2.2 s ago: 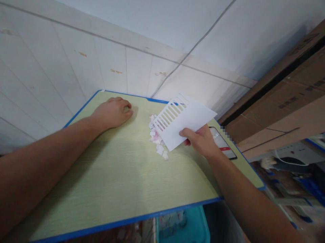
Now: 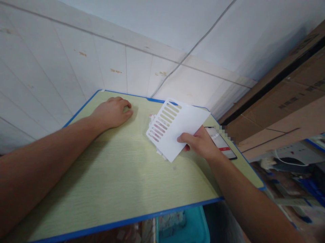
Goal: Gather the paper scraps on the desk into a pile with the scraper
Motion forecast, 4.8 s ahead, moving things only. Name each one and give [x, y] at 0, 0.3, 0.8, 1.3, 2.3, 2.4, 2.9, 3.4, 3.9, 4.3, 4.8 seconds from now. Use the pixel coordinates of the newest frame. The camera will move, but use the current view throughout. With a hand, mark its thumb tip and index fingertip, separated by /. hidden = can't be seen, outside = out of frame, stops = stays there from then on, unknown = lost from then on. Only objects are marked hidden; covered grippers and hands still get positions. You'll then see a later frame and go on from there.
white slotted plastic scraper: [176, 128] [176, 132] [173, 130] [170, 134] [170, 136] [169, 137] [162, 143] [159, 145] [156, 150] [150, 152] [141, 157]
right hand: [178, 140]/[180, 136] [179, 142]/[178, 138] [174, 142]/[175, 138] [172, 146]/[172, 140] [171, 148]/[171, 141] [170, 149]/[170, 142] [166, 155]/[167, 147] [163, 160]/[163, 151] [157, 169]/[157, 158] [151, 177]/[154, 162] [142, 193]/[150, 179]

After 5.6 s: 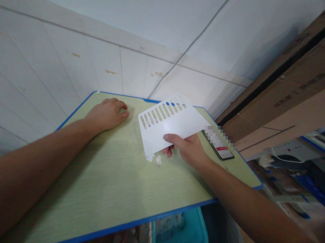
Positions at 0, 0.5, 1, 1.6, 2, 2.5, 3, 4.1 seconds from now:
white slotted plastic scraper: [171, 125] [181, 120] [177, 123] [166, 132] [165, 132] [173, 125] [172, 126] [168, 129]
small white paper scrap: [149, 158] [149, 158] [149, 158] [150, 158] [150, 158] [150, 158] [149, 162] [148, 165]
right hand: [160, 137]/[166, 144] [168, 130]/[171, 135] [168, 132]/[171, 137] [157, 143]/[163, 152] [155, 145]/[162, 154] [160, 136]/[167, 144] [159, 138]/[167, 145] [157, 144]/[166, 149]

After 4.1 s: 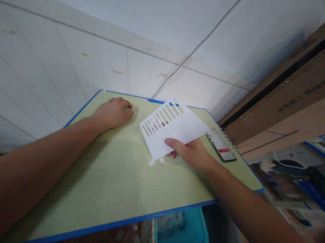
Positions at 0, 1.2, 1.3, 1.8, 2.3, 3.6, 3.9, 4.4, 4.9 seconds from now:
white slotted plastic scraper: [172, 129] [165, 143] [163, 146] [159, 153] [159, 155] [180, 125] stops
small white paper scrap: [152, 163] [159, 186] [161, 192] [165, 202] [167, 208] hidden hidden hidden hidden
right hand: [161, 143]/[169, 149] [158, 158]/[163, 156] [157, 162]/[162, 158] [157, 168]/[159, 161] [157, 173]/[157, 164] [168, 136]/[173, 140] [171, 136]/[174, 140] [172, 135]/[176, 139] [173, 135]/[176, 138]

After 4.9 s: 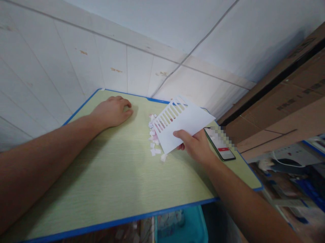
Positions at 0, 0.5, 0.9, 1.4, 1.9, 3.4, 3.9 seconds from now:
right hand: [173, 134]/[176, 137] [175, 133]/[178, 135] [171, 134]/[176, 137] [171, 136]/[177, 138] [171, 136]/[176, 138] [175, 135]/[178, 138] [178, 128]/[180, 134]

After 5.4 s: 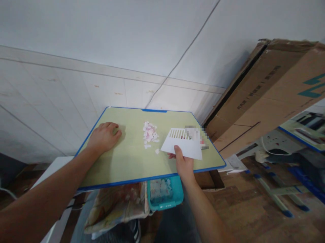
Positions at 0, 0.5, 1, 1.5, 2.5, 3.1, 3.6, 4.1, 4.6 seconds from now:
white slotted plastic scraper: [182, 142] [173, 138] [172, 140] [167, 140] [169, 142] [176, 139] [175, 142] [173, 144] [181, 149]
left hand: [119, 130]/[117, 128] [122, 125]/[119, 125] [127, 123]/[126, 122] stops
right hand: [174, 143]/[173, 149] [163, 142]/[162, 150] [160, 143]/[161, 151] [155, 143]/[157, 154] [157, 149]/[159, 162] [161, 143]/[162, 155] unknown

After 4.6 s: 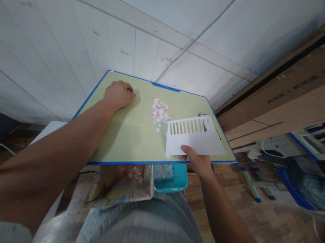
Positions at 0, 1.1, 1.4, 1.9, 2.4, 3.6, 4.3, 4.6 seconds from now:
white slotted plastic scraper: [193, 136] [207, 134] [205, 138] [201, 141] stops
left hand: [133, 94]/[132, 93] [138, 97]/[134, 94] [139, 97]/[136, 96] [140, 95]/[138, 95] [138, 95]/[140, 94] [99, 209]/[98, 222] [103, 212]/[105, 217] [105, 212]/[109, 213]
right hand: [181, 145]/[184, 157] [199, 141]/[203, 144] [203, 143]/[212, 159] [139, 187]/[129, 187] [136, 178]/[133, 176] [135, 186]/[131, 186] [129, 177]/[129, 179] [132, 181]/[129, 183]

